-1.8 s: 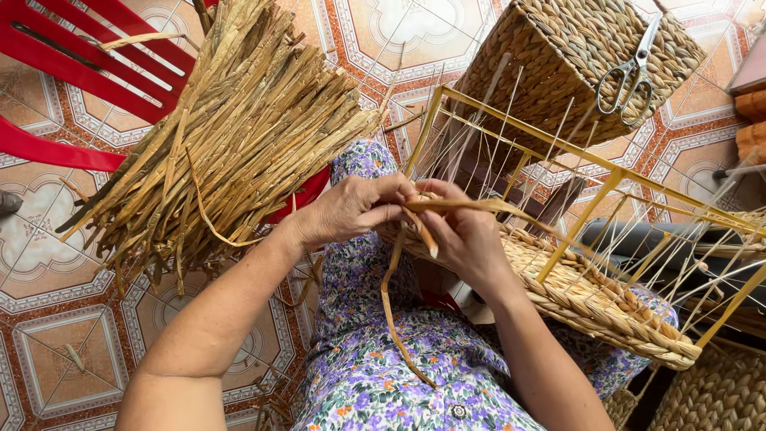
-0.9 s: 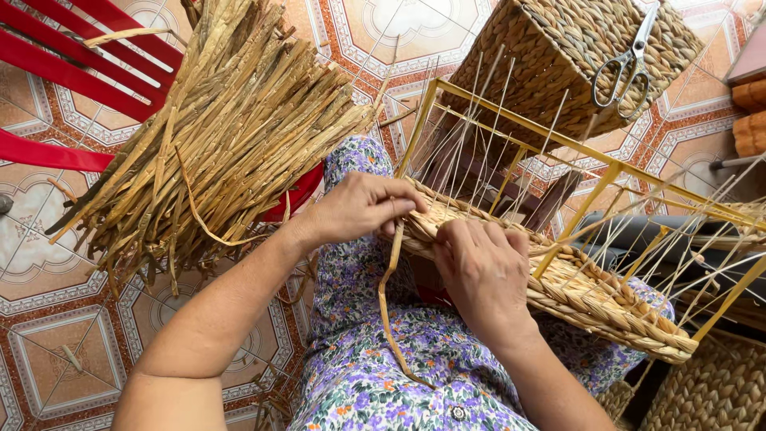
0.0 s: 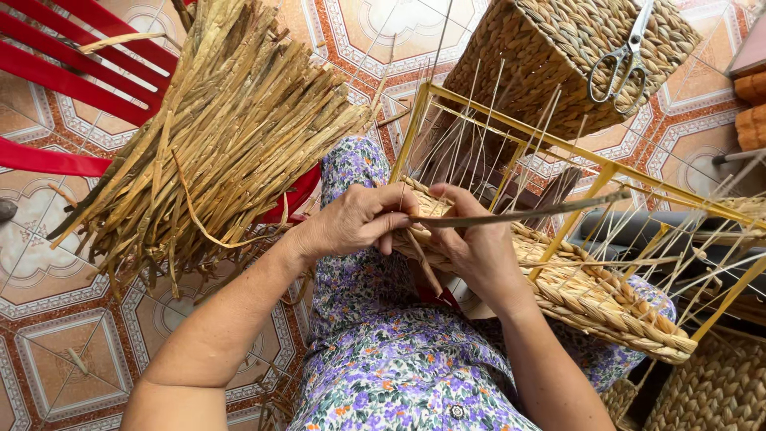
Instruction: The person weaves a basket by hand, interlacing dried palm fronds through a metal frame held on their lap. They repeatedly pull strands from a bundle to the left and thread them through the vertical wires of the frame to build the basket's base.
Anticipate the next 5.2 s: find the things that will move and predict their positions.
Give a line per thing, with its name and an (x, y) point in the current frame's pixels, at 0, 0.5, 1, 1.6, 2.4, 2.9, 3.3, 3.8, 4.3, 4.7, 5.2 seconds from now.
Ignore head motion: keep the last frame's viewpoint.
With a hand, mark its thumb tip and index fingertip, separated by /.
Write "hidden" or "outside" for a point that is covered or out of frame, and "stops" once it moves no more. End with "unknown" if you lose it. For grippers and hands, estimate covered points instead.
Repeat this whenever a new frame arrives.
partly woven basket on yellow metal frame: (554, 260) (551, 255) (546, 250) (547, 237) (547, 237) (544, 243) (546, 242) (546, 245) (545, 243) stops
long wide dried palm strand: hidden hidden hidden (267, 117) (504, 241) (579, 322) (542, 293) (569, 320) (576, 325) (573, 330) (583, 341)
left hand: (410, 217)/(416, 216) (424, 227)/(434, 225) (320, 106)/(325, 102) (280, 112)/(277, 108) (496, 258)/(509, 218) (414, 213)/(418, 200) (415, 222)/(414, 210) (408, 235)/(410, 226) (423, 214)/(417, 202) (426, 219)/(432, 212) (433, 213)/(426, 203)
right hand: (439, 224)/(437, 200) (464, 254)/(478, 243) (486, 311)/(503, 302) (539, 362)/(531, 345) (604, 272)/(624, 230) (578, 293)/(599, 269) (525, 280)/(536, 247) (428, 227)/(433, 215) (426, 242)/(454, 235) (433, 253)/(443, 242) (466, 254)/(468, 238)

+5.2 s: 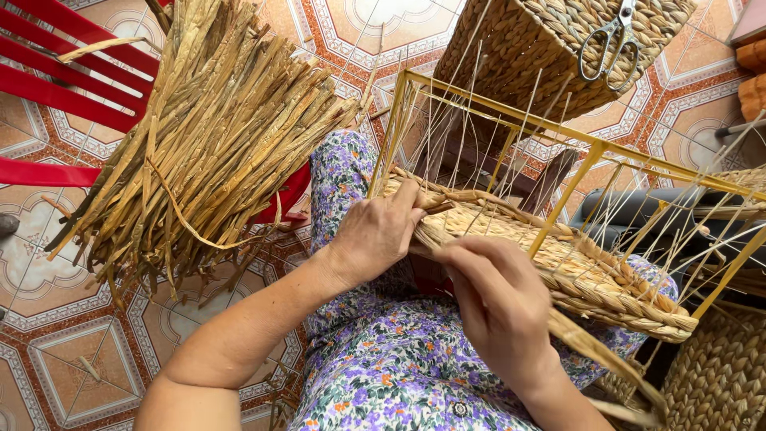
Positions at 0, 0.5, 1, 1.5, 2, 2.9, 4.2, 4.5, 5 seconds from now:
long wide dried palm strand: (574, 335) (556, 357) (472, 300) (495, 322) (612, 300) (584, 286) (590, 286) (591, 296) (602, 293)
left hand: (421, 212)/(413, 202) (419, 213)/(418, 208) (434, 230)/(438, 218) (421, 211)/(425, 197) (444, 252)/(445, 242) (449, 228)/(456, 223) (454, 223)/(455, 218) (445, 245)/(451, 246) (457, 243)/(447, 246)
right hand: (452, 254)/(452, 238) (481, 227)/(472, 219) (470, 251)/(484, 223) (511, 282)/(522, 260) (492, 265)/(496, 250) (517, 293)/(502, 264) (450, 314)/(454, 280) (510, 297)/(512, 279) (509, 283)/(513, 270)

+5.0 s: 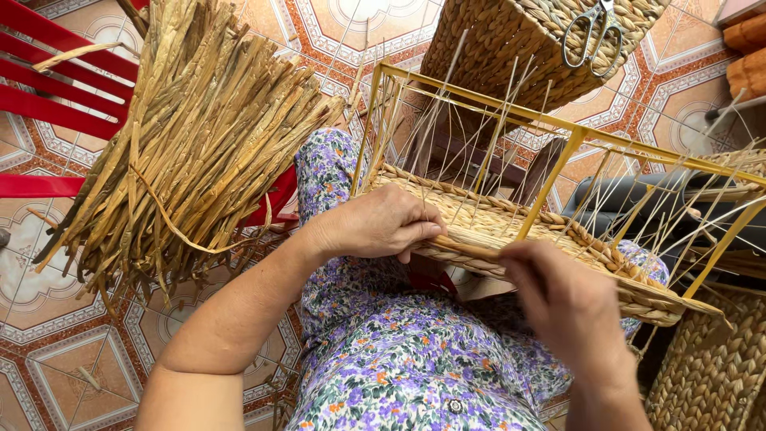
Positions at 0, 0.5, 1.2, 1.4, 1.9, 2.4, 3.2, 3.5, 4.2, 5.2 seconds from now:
long wide dried palm strand: (586, 273) (591, 280) (471, 323) (481, 326) (477, 321) (616, 291) (638, 240) (641, 271) (646, 292) (588, 334)
left hand: (442, 232)/(433, 236) (433, 225)/(432, 211) (444, 222)/(441, 218) (452, 230)/(454, 222) (438, 211)/(441, 197) (471, 243)/(464, 233) (471, 235)/(470, 225) (478, 233)/(481, 231) (477, 225)/(479, 211) (479, 238)/(479, 224)
right hand: (494, 269)/(497, 256) (488, 277)/(497, 253) (469, 251)/(469, 243) (473, 261)/(490, 240) (514, 285)/(519, 264) (512, 269)/(515, 248) (526, 270)/(522, 247) (529, 278)/(552, 284) (484, 283)/(497, 264) (516, 231)/(515, 219)

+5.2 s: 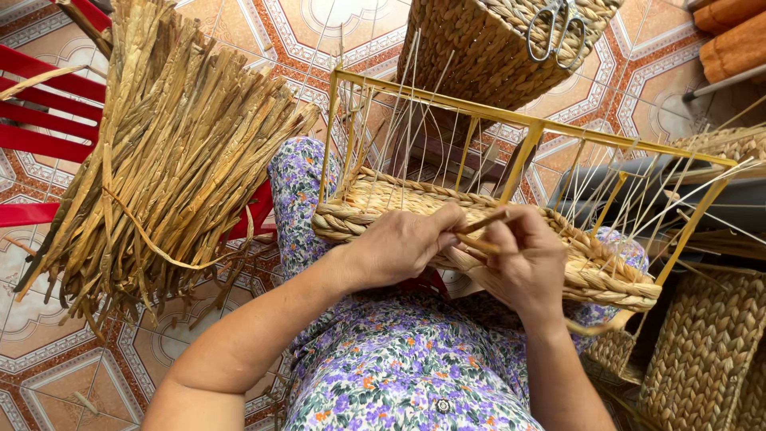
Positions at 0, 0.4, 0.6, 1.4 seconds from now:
long wide dried palm strand: (574, 326) (505, 306) (504, 302) (515, 313)
left hand: (455, 238)/(455, 224) (473, 242)/(473, 230) (479, 237)/(478, 231) (288, 145)/(294, 129)
right hand: (493, 228)/(490, 217) (491, 256)/(506, 236) (487, 253)/(502, 244) (620, 282)/(618, 278)

